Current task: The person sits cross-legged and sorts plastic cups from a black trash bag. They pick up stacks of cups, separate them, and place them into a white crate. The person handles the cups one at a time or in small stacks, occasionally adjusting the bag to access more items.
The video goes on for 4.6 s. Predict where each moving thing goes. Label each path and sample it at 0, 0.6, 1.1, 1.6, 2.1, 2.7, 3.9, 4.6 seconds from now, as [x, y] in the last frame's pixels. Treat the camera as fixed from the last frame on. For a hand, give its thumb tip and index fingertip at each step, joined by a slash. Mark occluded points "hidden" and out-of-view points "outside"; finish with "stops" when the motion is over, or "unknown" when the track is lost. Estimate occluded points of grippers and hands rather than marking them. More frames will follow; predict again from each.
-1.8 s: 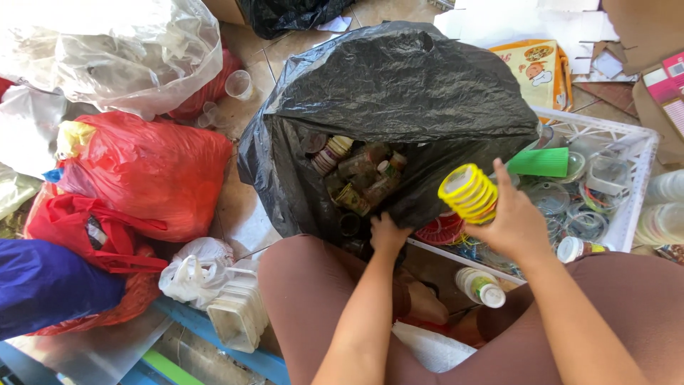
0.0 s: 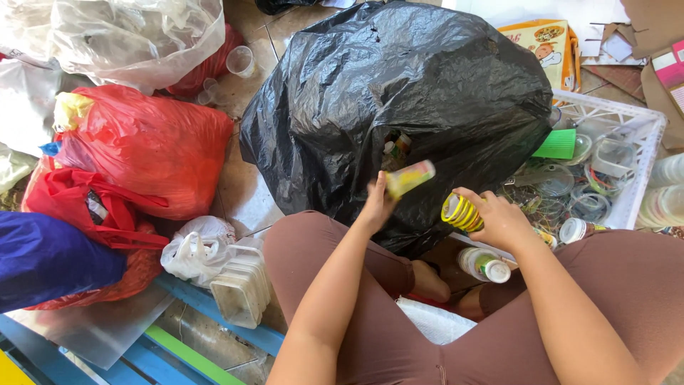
tall stack of printed plastic cups: [465, 212] [459, 215] [494, 190] [509, 201] [504, 195] [465, 215] [477, 213] [464, 215]
yellow-green printed cup: [409, 178] [462, 194] [462, 194] [471, 210] [427, 171] hidden hidden hidden
yellow-rimmed printed cup: hidden [435, 203] [417, 175] [417, 175] [394, 170] hidden hidden hidden
yellow cup with red logo: hidden hidden hidden hidden hidden [452, 212] [414, 176] [405, 157]
left hand: [387, 182]/[381, 183] [437, 212]/[429, 184] [450, 220]/[440, 191] [457, 218]/[449, 206] [417, 191]/[403, 185] [459, 223]/[457, 189] [390, 173]/[396, 183] [467, 231]/[461, 197]
right hand: [471, 236]/[460, 191] [462, 240]/[454, 180] [482, 211]/[519, 154] [486, 222]/[533, 169] [479, 214]/[527, 163] [453, 243]/[468, 198] [473, 236]/[483, 196] [461, 240]/[475, 199]

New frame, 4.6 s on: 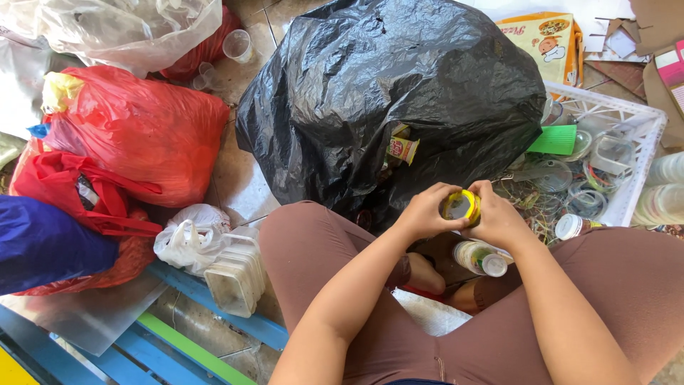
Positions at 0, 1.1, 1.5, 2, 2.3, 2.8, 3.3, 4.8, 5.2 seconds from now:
tall stack of printed plastic cups: [463, 209] [463, 207] [463, 208] [472, 215] [471, 214] [467, 214] [465, 216] [516, 234] [483, 220]
pale cup with yellow rim: hidden hidden hidden hidden hidden hidden hidden [450, 204] [420, 189]
left hand: [466, 225]/[460, 190] [451, 197]/[447, 193] [451, 201]/[449, 197] [457, 203]/[453, 199] [454, 202]/[444, 195] [454, 207]/[445, 206] [455, 209]/[449, 211] [439, 202]/[436, 205] [397, 189]/[399, 196]
right hand: [459, 233]/[474, 193] [441, 224]/[455, 185] [440, 223]/[456, 187] [448, 212]/[461, 193] [448, 217]/[464, 193] [445, 223]/[465, 195] [449, 220]/[463, 201] [467, 217]/[475, 201] [475, 207]/[483, 195]

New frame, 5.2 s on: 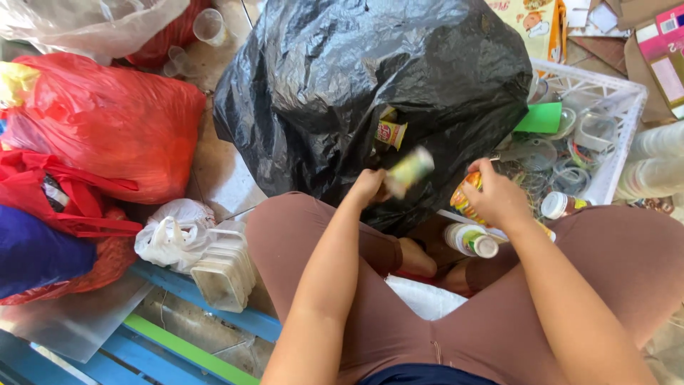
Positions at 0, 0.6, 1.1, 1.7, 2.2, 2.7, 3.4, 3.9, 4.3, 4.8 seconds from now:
tall stack of printed plastic cups: [472, 199] [480, 180] [437, 203] [384, 193] [411, 191] [420, 195] [417, 207] [416, 210] stops
pale cup with yellow rim: [408, 171] [401, 114] stops
brown plastic cup: hidden hidden [455, 191] [451, 162] hidden hidden hidden hidden hidden hidden
left hand: [384, 171]/[387, 179] [487, 216]/[470, 156] [436, 238]/[438, 178] [407, 200]/[382, 164] [420, 219]/[414, 168] [436, 221]/[429, 175] [431, 218]/[435, 191] [429, 215]/[434, 199] [429, 212]/[431, 203] [434, 213]/[430, 204]
right hand: [464, 187]/[472, 173] [504, 166]/[493, 146] [447, 203]/[445, 172] [473, 149]/[487, 163] [418, 186]/[424, 172] [435, 194]/[438, 175] [443, 218]/[436, 209] [445, 213]/[436, 214] [443, 212]/[436, 213] [435, 210]/[433, 215]

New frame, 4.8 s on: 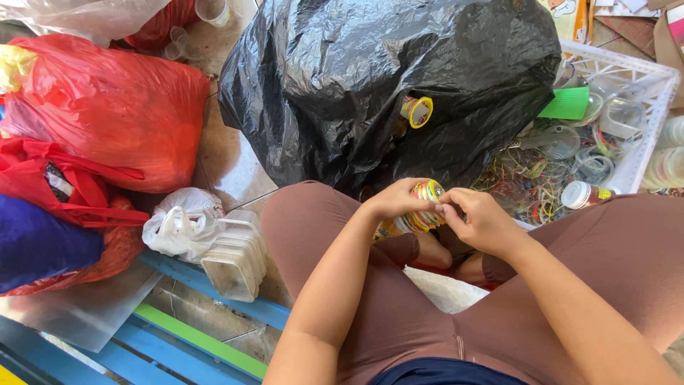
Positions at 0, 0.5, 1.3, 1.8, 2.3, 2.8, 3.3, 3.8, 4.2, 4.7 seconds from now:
tall stack of printed plastic cups: [420, 211] [428, 213] [431, 221] [433, 218] [418, 206] [418, 207] [469, 163] [475, 165] stops
white and green printed cup: hidden hidden hidden [467, 210] [478, 210] [478, 209] [562, 164] [517, 198] [497, 210] [409, 196]
yellow and white printed cup: hidden hidden hidden hidden hidden hidden [607, 169] [523, 201] [503, 217] [511, 193]
left hand: [442, 212]/[436, 201] [447, 211]/[443, 195] [451, 222]/[447, 207] [464, 233]/[461, 203] [476, 235]/[473, 197] [480, 233]/[473, 199] [485, 173]/[457, 150] [508, 203]/[522, 164] [488, 220]/[495, 197] [420, 200]/[407, 192]
right hand: [443, 209]/[441, 214] [448, 217]/[445, 216] [452, 225]/[445, 221] [483, 213]/[477, 213] [481, 213]/[481, 217] [489, 216]/[491, 214] [604, 185]/[603, 174] [521, 198]/[520, 203] [504, 215]/[510, 218] [538, 187]/[546, 190]

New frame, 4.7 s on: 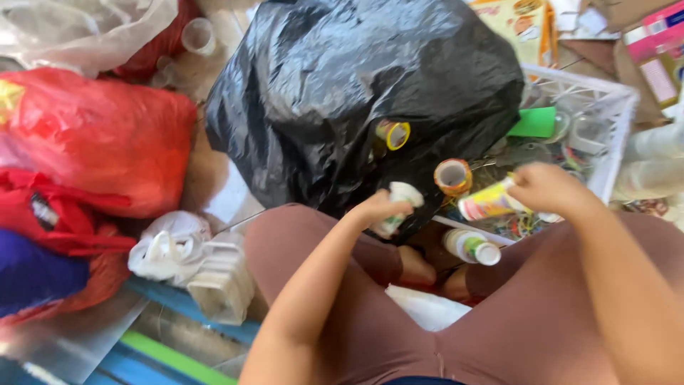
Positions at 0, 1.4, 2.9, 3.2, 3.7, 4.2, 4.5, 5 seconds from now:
tall stack of printed plastic cups: [453, 178] [437, 222] [403, 222] [393, 219] [413, 212] [397, 220] [397, 214] [405, 205]
white and green printed cup: [395, 207] [364, 146] stops
yellow and white printed cup: [492, 200] [383, 128] hidden hidden hidden hidden hidden hidden
orange patterned cup: hidden [442, 213] [411, 123] stops
orange and yellow cup: hidden hidden [435, 197] [445, 180] hidden hidden hidden hidden
light green printed cup: hidden hidden hidden hidden hidden [416, 200] [436, 194] [354, 175]
left hand: [407, 210]/[394, 203] [456, 249]/[434, 199] [425, 233]/[418, 203] [418, 225]/[393, 197] [427, 237]/[410, 197] [422, 228]/[410, 203] [419, 224]/[395, 205] [423, 229]/[405, 190]
right hand: [517, 192]/[525, 195] [440, 210]/[437, 202] [442, 185]/[433, 173] [462, 152]/[476, 155] [412, 200]/[418, 197] [446, 183]/[434, 167] [462, 163]/[477, 153] [405, 206]/[408, 194]

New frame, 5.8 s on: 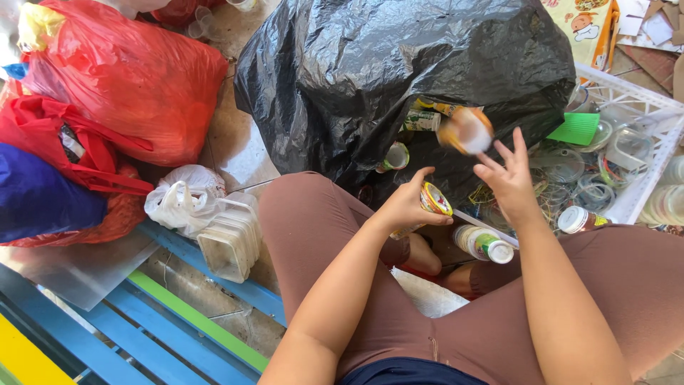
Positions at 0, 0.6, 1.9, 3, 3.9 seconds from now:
tall stack of printed plastic cups: [430, 203] [431, 199] [420, 207] [415, 220] [407, 229]
left hand: [453, 224]/[434, 170] [447, 224]/[428, 163] [442, 211]/[438, 160] [426, 203]/[452, 185] [421, 227]/[445, 200]
right hand: [478, 167]/[515, 135] [432, 213]/[434, 187] [451, 207]/[448, 194] [447, 208]/[445, 216] [434, 221]/[437, 232]

